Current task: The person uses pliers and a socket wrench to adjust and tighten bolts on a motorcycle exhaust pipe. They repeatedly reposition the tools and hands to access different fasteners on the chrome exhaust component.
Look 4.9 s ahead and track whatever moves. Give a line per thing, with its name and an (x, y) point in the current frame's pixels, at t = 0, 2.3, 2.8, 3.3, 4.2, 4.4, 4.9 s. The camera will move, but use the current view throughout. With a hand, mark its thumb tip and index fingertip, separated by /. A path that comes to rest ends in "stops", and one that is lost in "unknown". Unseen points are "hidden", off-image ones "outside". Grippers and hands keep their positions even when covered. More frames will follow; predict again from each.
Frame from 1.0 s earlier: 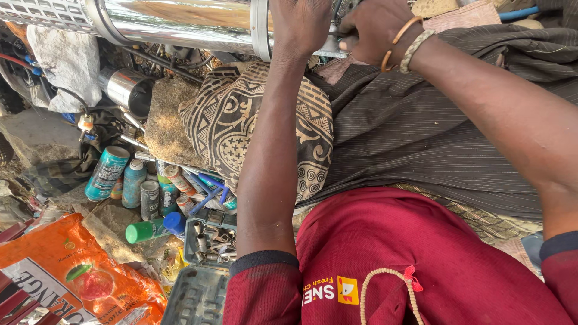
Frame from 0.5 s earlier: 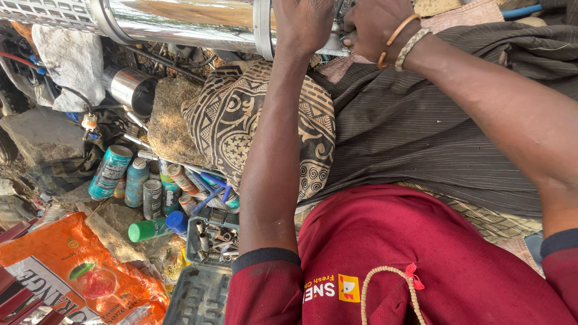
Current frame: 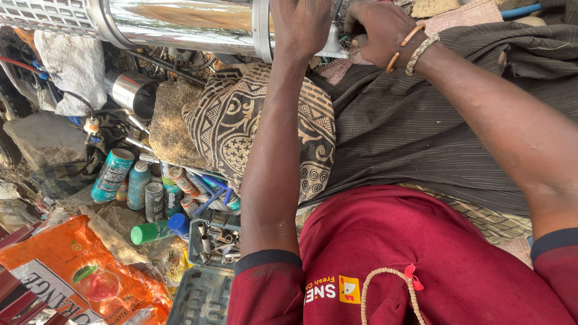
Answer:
yellow-handled pliers: hidden hidden hidden hidden (530, 17) (517, 7) outside

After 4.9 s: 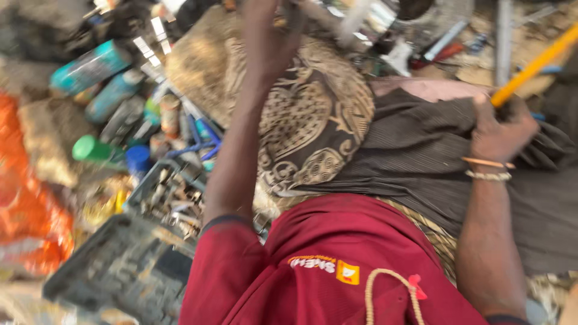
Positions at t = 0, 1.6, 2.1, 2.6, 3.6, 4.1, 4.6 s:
yellow-handled pliers: (522, 78) (563, 112) (547, 89) (548, 46) (503, 39) stops
silver metal bracket with a hole: (397, 57) (397, 57) (397, 57) (397, 57) (397, 57) (397, 57) (481, 112)
small black Allen key: hidden hidden hidden hidden (212, 38) (217, 49) (217, 49)
left hand: (305, 4)/outside (447, 66)/(455, 50) outside (420, 99)/(415, 88) (210, 50)/(196, 33) unknown
right hand: (478, 102)/(489, 101) (561, 106)/(541, 103) (523, 97)/(522, 99) (553, 65)/(541, 70) (466, 94)/(470, 89) (430, 75)/(436, 48) (475, 104)/(494, 83)

